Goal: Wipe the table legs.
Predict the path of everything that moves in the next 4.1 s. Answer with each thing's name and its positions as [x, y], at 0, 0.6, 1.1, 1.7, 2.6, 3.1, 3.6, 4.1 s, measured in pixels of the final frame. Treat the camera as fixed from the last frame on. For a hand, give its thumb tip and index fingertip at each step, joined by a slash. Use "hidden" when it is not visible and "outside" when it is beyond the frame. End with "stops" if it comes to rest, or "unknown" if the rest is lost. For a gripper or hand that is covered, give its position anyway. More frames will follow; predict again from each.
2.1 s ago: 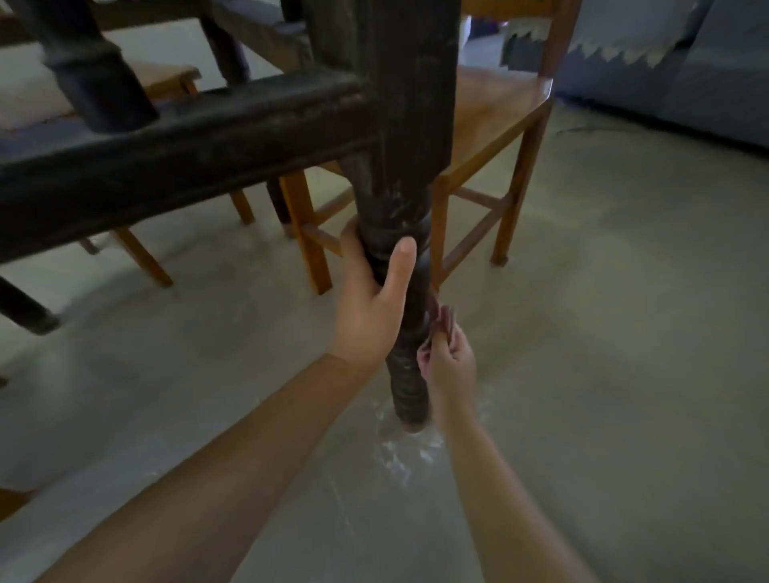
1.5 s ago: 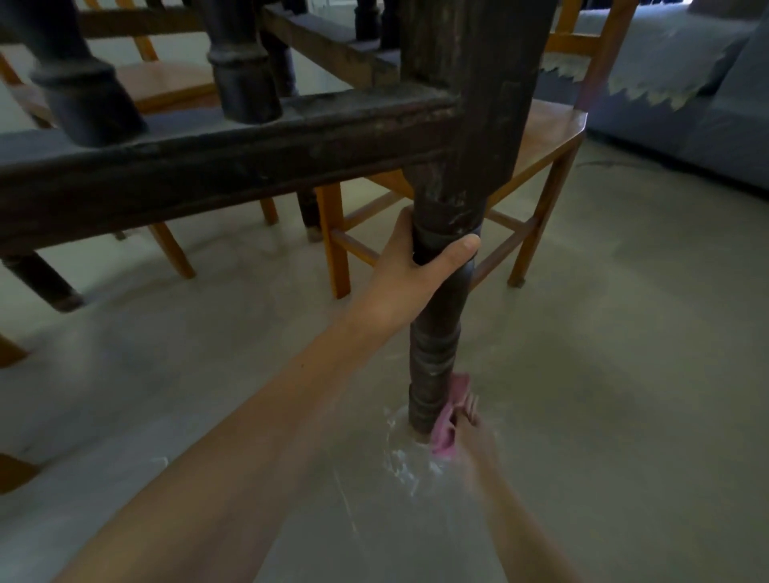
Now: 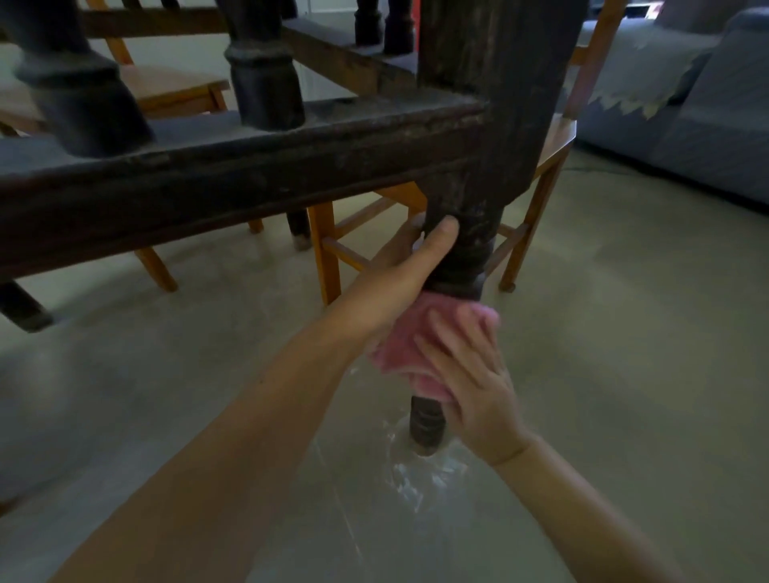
pink cleaning cloth: [430, 339] [431, 395] [435, 440] [439, 396] [454, 376] [463, 364] [454, 325] [415, 405]
left hand: [465, 219]/[465, 208] [477, 215]/[455, 199] [495, 215]/[460, 192] [467, 224]/[457, 198] [483, 213]/[460, 197] [475, 222]/[462, 190] [482, 224]/[464, 199] [489, 218]/[463, 201]
right hand: [424, 358]/[418, 318] [435, 474]/[435, 436] [444, 431]/[442, 419] [444, 392]/[445, 373] [481, 301]/[458, 297] [470, 334]/[454, 323] [432, 356]/[434, 314] [416, 441]/[412, 424]

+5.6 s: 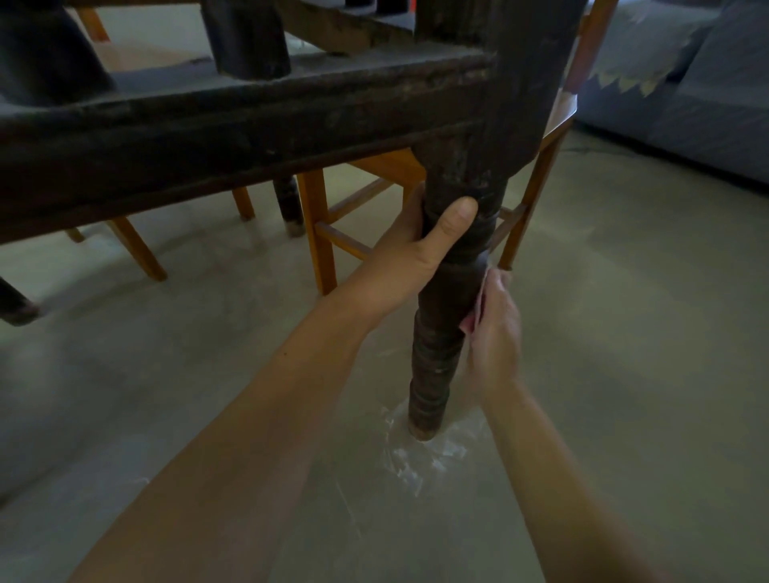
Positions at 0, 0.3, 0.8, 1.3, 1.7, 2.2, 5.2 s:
pink cleaning cloth: [476, 308] [477, 338] [489, 312] [465, 370] [465, 378] [464, 341] [489, 335]
left hand: [482, 191]/[458, 175] [485, 193]/[458, 173] [484, 204]/[461, 172] [486, 209]/[462, 178] [479, 200]/[458, 173] [479, 208]/[466, 172] [474, 209]/[443, 219]
right hand: [489, 274]/[458, 269] [477, 313]/[462, 301] [479, 305]/[482, 271] [463, 343]/[452, 329] [455, 356]/[450, 341] [485, 288]/[461, 273] [486, 363]/[477, 320]

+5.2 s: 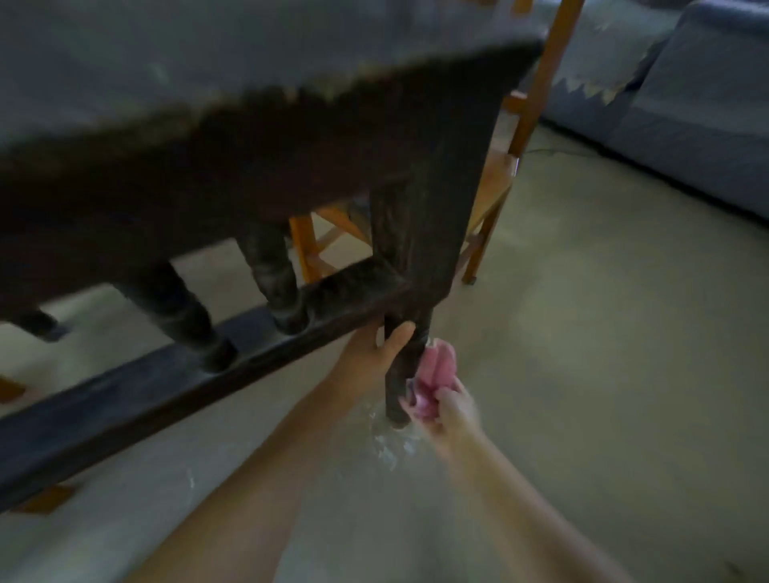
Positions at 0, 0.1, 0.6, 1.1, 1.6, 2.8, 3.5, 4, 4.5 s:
pink cleaning cloth: [433, 376] [456, 366] [355, 578] hidden hidden outside outside outside outside
left hand: [413, 321]/[399, 311] [403, 346]/[387, 324] outside/[206, 462] unknown
right hand: [430, 396]/[426, 365] [462, 388]/[449, 365] outside/[388, 469] unknown

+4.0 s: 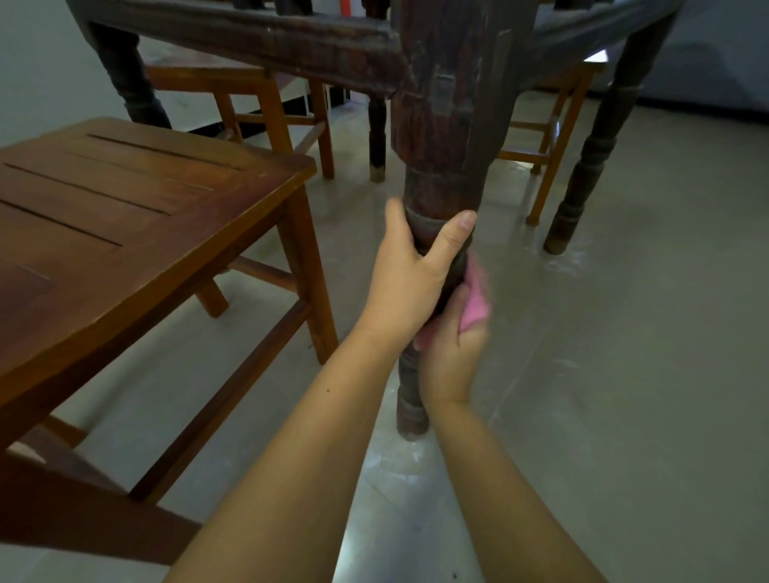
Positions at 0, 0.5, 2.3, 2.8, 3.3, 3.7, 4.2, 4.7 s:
pink cleaning cloth: [469, 304] [439, 405] [414, 366] [402, 345] [385, 319] [465, 316] [465, 288] [445, 334]
left hand: [475, 213]/[446, 197] [476, 215]/[448, 198] [472, 214]/[440, 194] [470, 217]/[436, 190] [468, 216]/[439, 182] [470, 217]/[439, 183] [469, 220]/[444, 197] [473, 214]/[446, 201]
right hand: [462, 280]/[458, 257] [441, 381]/[430, 379] [395, 404]/[388, 377] unknown

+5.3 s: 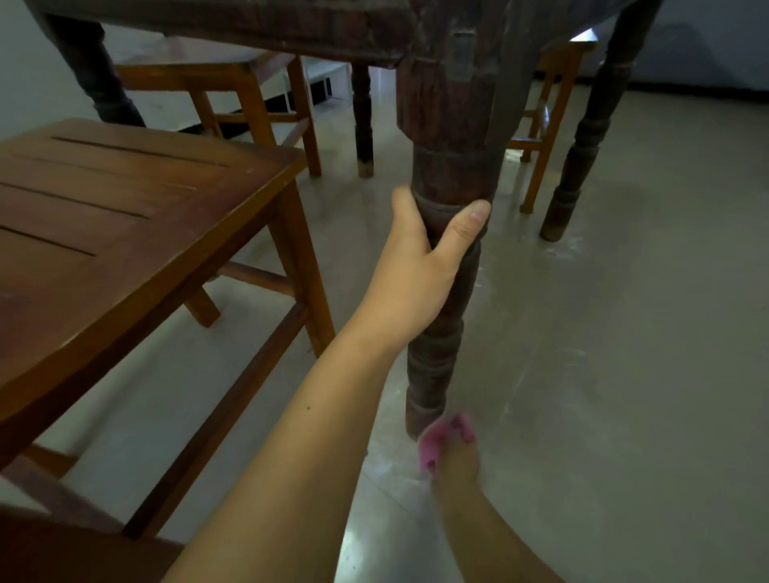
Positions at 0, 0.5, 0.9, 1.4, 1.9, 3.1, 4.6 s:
pink cleaning cloth: [442, 438] [424, 401] [424, 384] [428, 371] [426, 359] [491, 253] hidden
right hand: [450, 418]/[442, 414] [407, 411]/[412, 399] [406, 401]/[408, 387] [396, 382]/[402, 364] [429, 364]/[415, 348] [501, 218]/[470, 208] unknown

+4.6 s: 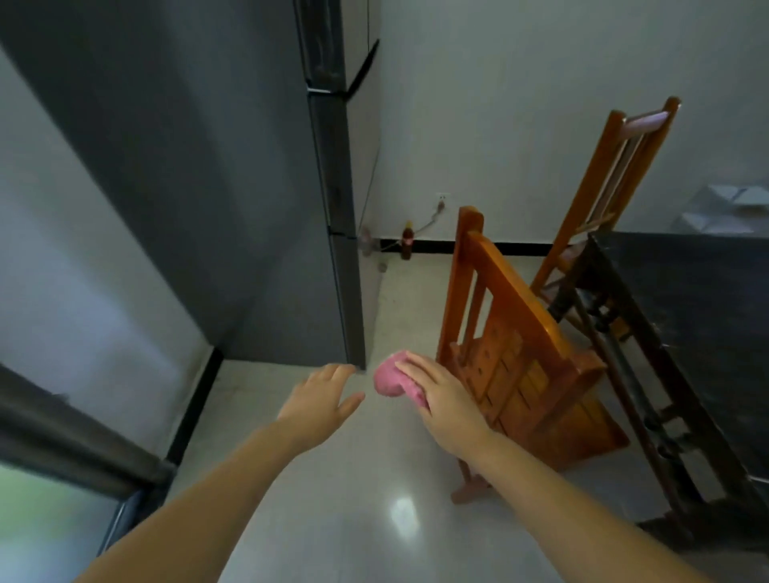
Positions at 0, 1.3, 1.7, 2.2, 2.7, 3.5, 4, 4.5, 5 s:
pink cleaning cloth: hidden [562, 215] [569, 251] [580, 263] [522, 270] [542, 322] [522, 339] [516, 345] [517, 349]
left hand: [361, 389]/[355, 362] [548, 206]/[555, 202] [547, 241]/[556, 243] [553, 240]/[562, 249] [546, 243]/[555, 253] [552, 311]/[573, 315] [552, 307]/[567, 309] stops

